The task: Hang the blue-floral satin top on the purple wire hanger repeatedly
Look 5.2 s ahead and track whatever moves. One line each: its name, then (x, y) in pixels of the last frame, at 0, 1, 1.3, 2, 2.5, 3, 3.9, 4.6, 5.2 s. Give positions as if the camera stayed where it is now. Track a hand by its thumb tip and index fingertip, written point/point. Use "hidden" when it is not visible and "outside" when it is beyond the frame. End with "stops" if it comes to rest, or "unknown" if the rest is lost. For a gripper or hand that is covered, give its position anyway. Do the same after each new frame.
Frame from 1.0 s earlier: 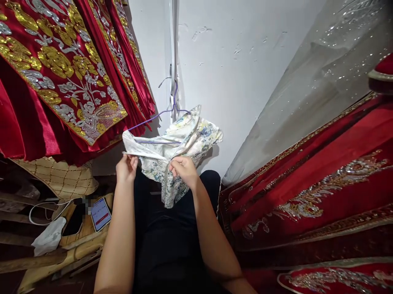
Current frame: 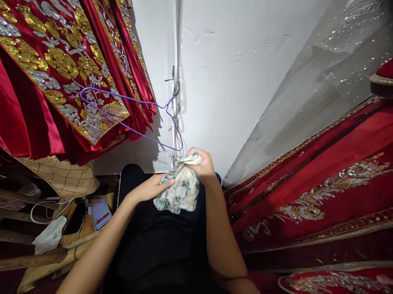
blue-floral satin top: (179, 186) (169, 168) (173, 169) (182, 160) (178, 159) (175, 165) (166, 156) (176, 164) (177, 159)
purple wire hanger: (141, 117) (141, 117) (186, 126) (179, 120) (176, 119) (151, 128) (163, 117) (173, 132) (173, 132)
left hand: (174, 180)/(175, 184) (132, 139)/(127, 142) (145, 128)/(149, 125) (148, 119)/(150, 117) (144, 118)/(146, 113) (154, 110)/(164, 122) (155, 147)/(158, 140) (178, 181)/(178, 184) (177, 186)/(182, 181)
right hand: (184, 165)/(188, 160) (201, 150)/(205, 156) (202, 151)/(208, 157) (216, 124)/(203, 131) (224, 135)/(215, 136) (184, 194)/(178, 169) (217, 118)/(211, 123) (225, 149)/(222, 147) (176, 187)/(174, 184)

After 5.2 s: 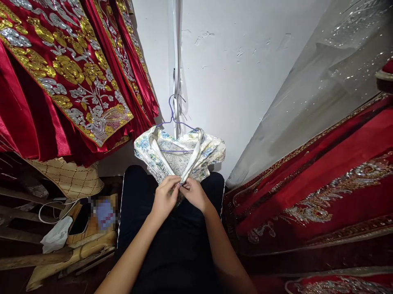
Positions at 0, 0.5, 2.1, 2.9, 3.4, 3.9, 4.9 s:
blue-floral satin top: (179, 159) (179, 161) (177, 164) (182, 165) (162, 175) (174, 188) (171, 173)
left hand: (179, 186)/(184, 181) (181, 187)/(172, 181) (179, 162)/(169, 153) unknown
right hand: (178, 188)/(176, 185) (180, 187)/(182, 189) (201, 122)/(199, 128) (221, 164)/(222, 164) (194, 166)/(192, 169) (180, 159)/(168, 167) (195, 150)/(196, 154)

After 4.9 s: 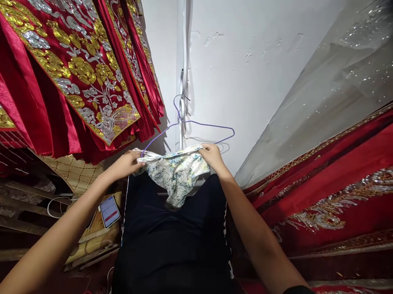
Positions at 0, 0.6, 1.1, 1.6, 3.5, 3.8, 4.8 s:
blue-floral satin top: (176, 173) (180, 167) (186, 165) (184, 165) (173, 161) (170, 160) (183, 156)
purple wire hanger: (184, 133) (185, 130) (182, 129) (179, 129) (184, 125) stops
left hand: (146, 165)/(143, 163) (152, 140)/(157, 135) (149, 132)/(147, 132) (151, 133)/(150, 137) (162, 174)/(164, 170) (163, 176)/(162, 169) (179, 176)/(181, 178)
right hand: (200, 151)/(201, 155) (218, 148)/(227, 130) (225, 141)/(220, 144) unknown

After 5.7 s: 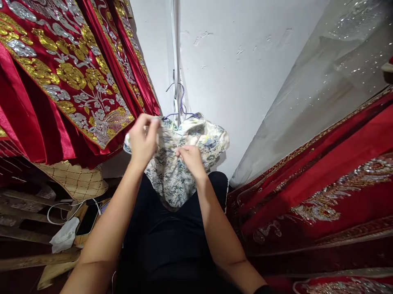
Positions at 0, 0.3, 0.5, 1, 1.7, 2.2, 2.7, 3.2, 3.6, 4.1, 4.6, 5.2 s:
blue-floral satin top: (176, 157) (175, 155) (183, 163) (180, 183) (170, 176) (174, 172) (184, 160) (183, 158) (194, 149) (145, 196) (168, 156) (178, 158)
purple wire hanger: (179, 123) (179, 123) (179, 123) (179, 123) (179, 123) (188, 126) (184, 123) (179, 123) (200, 104) (140, 173) (161, 117) (176, 126)
right hand: (178, 149)/(177, 156) (173, 165)/(172, 172) (176, 172)/(176, 180) (188, 158)/(178, 167) (192, 148)/(191, 148) (192, 154)/(186, 151) (228, 131)/(226, 135) (234, 125)/(220, 131) (252, 126)/(243, 134) (192, 154)/(190, 144) (211, 117)/(206, 127) (228, 122)/(223, 131)

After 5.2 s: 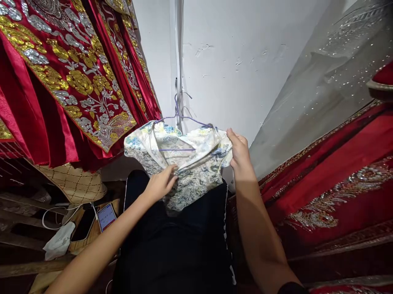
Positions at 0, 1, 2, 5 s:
blue-floral satin top: (179, 162) (179, 164) (181, 165) (175, 190)
left hand: (176, 177)/(177, 166) (178, 190)/(183, 189) (172, 141)/(173, 141) (186, 185)/(186, 180)
right hand: (228, 128)/(224, 137) (180, 195)/(187, 198) (179, 203)/(187, 200) (182, 164)/(170, 180)

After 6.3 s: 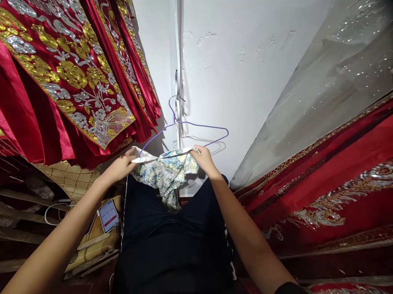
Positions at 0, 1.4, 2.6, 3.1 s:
blue-floral satin top: (167, 174) (180, 164) (160, 170) (176, 166)
purple wire hanger: (181, 135) (176, 131) (188, 139) (182, 136)
left hand: (140, 163)/(139, 166) (146, 133)/(143, 142) (156, 143)/(158, 135) (150, 172)/(155, 174)
right hand: (192, 151)/(195, 156) (225, 143)/(211, 143) (194, 151)/(208, 125) (187, 158)/(197, 129)

